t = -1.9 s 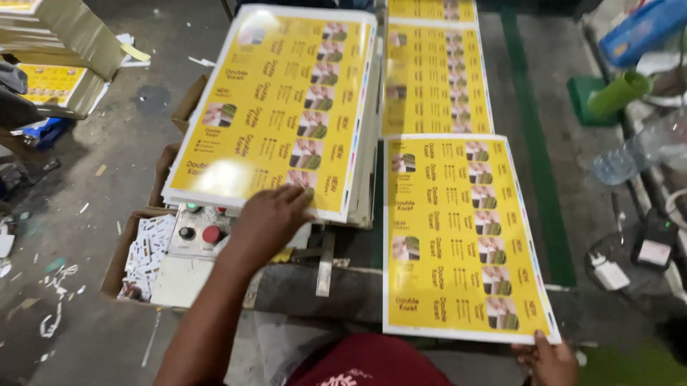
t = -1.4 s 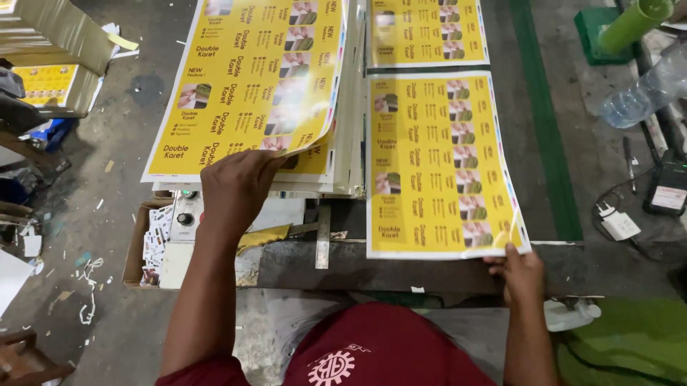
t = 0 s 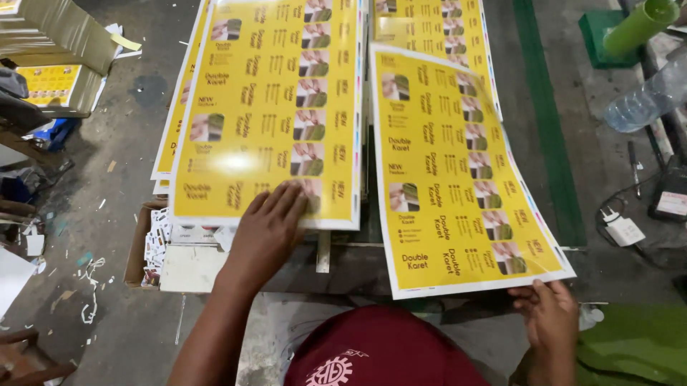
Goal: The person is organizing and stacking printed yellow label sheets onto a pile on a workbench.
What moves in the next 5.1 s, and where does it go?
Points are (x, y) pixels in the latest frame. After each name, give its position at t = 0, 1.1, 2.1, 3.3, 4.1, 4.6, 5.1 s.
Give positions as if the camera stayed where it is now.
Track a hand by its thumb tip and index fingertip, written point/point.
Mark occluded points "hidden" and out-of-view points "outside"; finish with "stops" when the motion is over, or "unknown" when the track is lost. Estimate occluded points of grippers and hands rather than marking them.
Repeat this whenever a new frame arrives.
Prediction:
yellow printed label sheet: (456, 172) (432, 35) (432, 35) (432, 35) hidden hidden hidden
yellow printed label sheet: (274, 107) (303, 130) (462, 191) (436, 45) stops
yellow printed label sheet: hidden (193, 96) (193, 96) (294, 128) (445, 181) (454, 199) (439, 143)
yellow printed label sheet: hidden hidden hidden (187, 92) (187, 92) (256, 85) (263, 81)
left hand: (304, 229)/(300, 193) (345, 227)/(350, 216) (320, 199)/(288, 163) (355, 231)/(354, 227) (317, 189)/(291, 153) (285, 168)/(283, 170) (298, 181)/(293, 185)
right hand: (537, 285)/(533, 273) (468, 248)/(469, 233) (532, 289)/(529, 283) (458, 250)/(458, 234) (526, 278)/(523, 270) (522, 292)/(520, 288) (501, 229)/(509, 220)

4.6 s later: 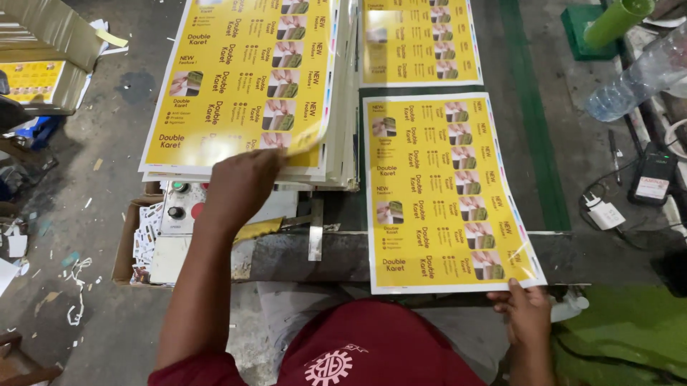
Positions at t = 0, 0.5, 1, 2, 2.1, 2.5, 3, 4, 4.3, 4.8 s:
yellow printed label sheet: (445, 191) (430, 136) (412, 39) (412, 39) (412, 39) (412, 39) (412, 39) hidden hidden hidden
yellow printed label sheet: (245, 77) (251, 72) (307, 146) (448, 191) (444, 192) (421, 160) (398, 27) stops
yellow printed label sheet: hidden hidden (183, 87) (245, 83) (246, 84) (251, 97) (253, 87) (444, 174) (442, 187) (427, 138)
left hand: (276, 162)/(274, 164) (290, 174)/(285, 178) (411, 257)/(395, 245) (297, 183)/(285, 164) (277, 169)/(279, 159) (298, 180)/(295, 180) (303, 188)/(304, 183) (330, 202)/(299, 162) (302, 187)/(299, 180) (297, 179)/(299, 172)
right hand: (514, 283)/(511, 279) (492, 221)/(500, 213) (428, 253)/(414, 242) (530, 289)/(529, 286) (525, 288)/(523, 284) (500, 249)/(498, 243) (484, 207)/(495, 199) (527, 272)/(524, 267) (519, 279)/(515, 278) (493, 211)/(494, 207)

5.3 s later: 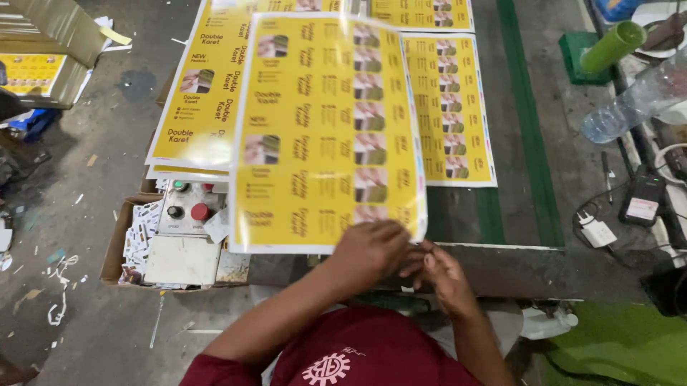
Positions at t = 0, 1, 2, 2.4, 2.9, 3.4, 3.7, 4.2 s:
yellow printed label sheet: (327, 131) (456, 186) (440, 117) (409, 9) stops
yellow printed label sheet: (204, 86) (204, 86) (260, 69) (262, 68) (347, 130) (444, 162) (438, 158) (437, 5)
yellow printed label sheet: hidden hidden hidden hidden (206, 81) (206, 81) (243, 88) (194, 72)
left hand: (405, 247)/(403, 240) (341, 183)/(307, 145) (324, 161)/(313, 171) (309, 147)/(302, 150) (440, 243)/(432, 241) (331, 193)/(311, 151) (311, 176)/(310, 163) (296, 151)/(288, 166)
right hand: (427, 255)/(418, 238) (546, 288)/(545, 284) (501, 192)/(501, 190) (482, 175)/(497, 170) (413, 241)/(418, 220) (496, 244)/(498, 245) (485, 228)/(487, 229) (479, 191)/(491, 187)

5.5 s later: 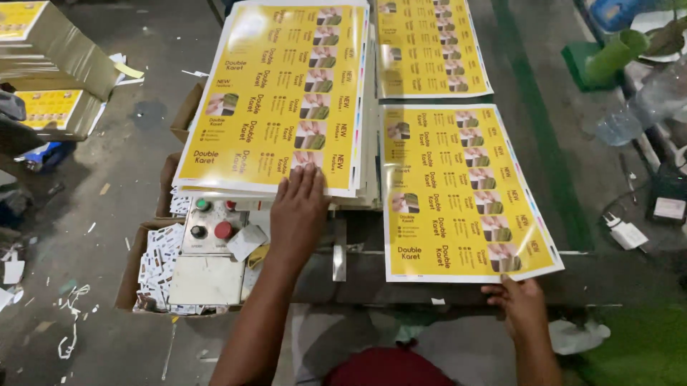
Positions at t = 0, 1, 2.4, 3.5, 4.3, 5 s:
yellow printed label sheet: (459, 188) (472, 117) (472, 117) (472, 117) hidden hidden
yellow printed label sheet: (281, 94) (321, 99) (440, 212) (552, 27) stops
yellow printed label sheet: hidden hidden (266, 111) (294, 89) (477, 194) (453, 39)
left hand: (329, 199)/(316, 172) (314, 192)/(319, 185) (369, 221)/(369, 210) (326, 186)/(328, 178) (358, 203)/(322, 162) (315, 179)/(314, 181)
right hand: (506, 279)/(506, 272) (417, 275)/(406, 258) (495, 276)/(497, 262) (440, 194)/(442, 184) (523, 272)/(515, 269) (496, 216)/(504, 211)

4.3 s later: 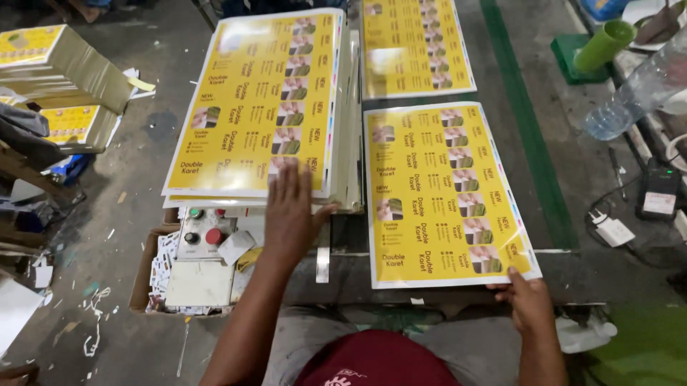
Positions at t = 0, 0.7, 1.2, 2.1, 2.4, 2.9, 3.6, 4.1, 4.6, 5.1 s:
yellow printed label sheet: (442, 193) (409, 44) (409, 44) (409, 44) (409, 44) (409, 44) hidden hidden hidden hidden
yellow printed label sheet: (263, 102) (268, 109) (342, 154) (438, 195) (432, 162) (416, 58) stops
yellow printed label sheet: hidden hidden (223, 110) (264, 106) (267, 112) (312, 154) (460, 187) (434, 192) (423, 61) (423, 61)
yellow printed label sheet: hidden hidden hidden hidden hidden (204, 106) (204, 106) (266, 105) (280, 138) (374, 170)
left hand: (335, 204)/(301, 165) (294, 182)/(294, 183) (417, 266)/(416, 237) (291, 201)/(288, 191) (285, 186)/(286, 185) (388, 251)/(388, 232) (317, 227)/(292, 190) (272, 191)/(272, 181) (317, 238)/(320, 224) (426, 291)/(417, 252)
right hand: (512, 272)/(505, 269) (487, 216)/(496, 211) (425, 241)/(406, 236) (519, 277)/(515, 271) (498, 224)/(505, 222) (424, 262)/(416, 242) (552, 304)/(549, 302) (509, 285)/(505, 284) (483, 270)/(483, 257) (463, 262)/(463, 244)

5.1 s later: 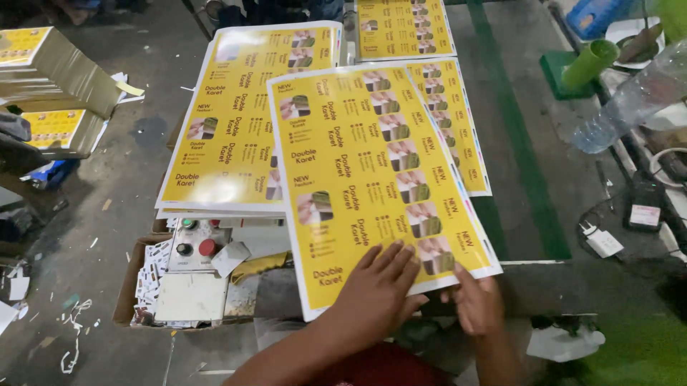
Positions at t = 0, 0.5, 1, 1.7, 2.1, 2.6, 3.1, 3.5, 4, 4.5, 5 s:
yellow printed label sheet: (374, 182) (466, 225) (441, 210) (406, 68) (406, 68) (406, 68) (406, 68) (406, 68) (406, 68) (406, 68) hidden
yellow printed label sheet: (236, 116) (236, 116) (274, 110) (269, 116) (363, 173) (449, 203) (435, 208) (414, 82) stops
yellow printed label sheet: hidden hidden hidden hidden (251, 120) (251, 120) (263, 117) (258, 122) (341, 177) (440, 215) (452, 234)
yellow printed label sheet: hidden hidden hidden hidden hidden hidden hidden hidden (219, 117) (219, 117) (264, 116)
left hand: (423, 301)/(413, 262) (309, 227)/(286, 198) (288, 213)/(290, 202) (309, 184)/(312, 175) (421, 294)/(415, 259) (293, 230)/(283, 205) (279, 205)/(276, 199) (264, 204)/(262, 199) (421, 289)/(415, 267) (322, 224)/(290, 184) (280, 197)/(281, 191)
right hand: (459, 270)/(458, 252) (539, 317)/(540, 306) (495, 296)/(494, 287) (456, 271)/(450, 257) (442, 269)/(432, 258) (525, 304)/(519, 300) (504, 307)/(499, 304) (493, 275)/(500, 266) (431, 274)/(420, 260) (522, 305)/(517, 301) (531, 325)/(526, 321)

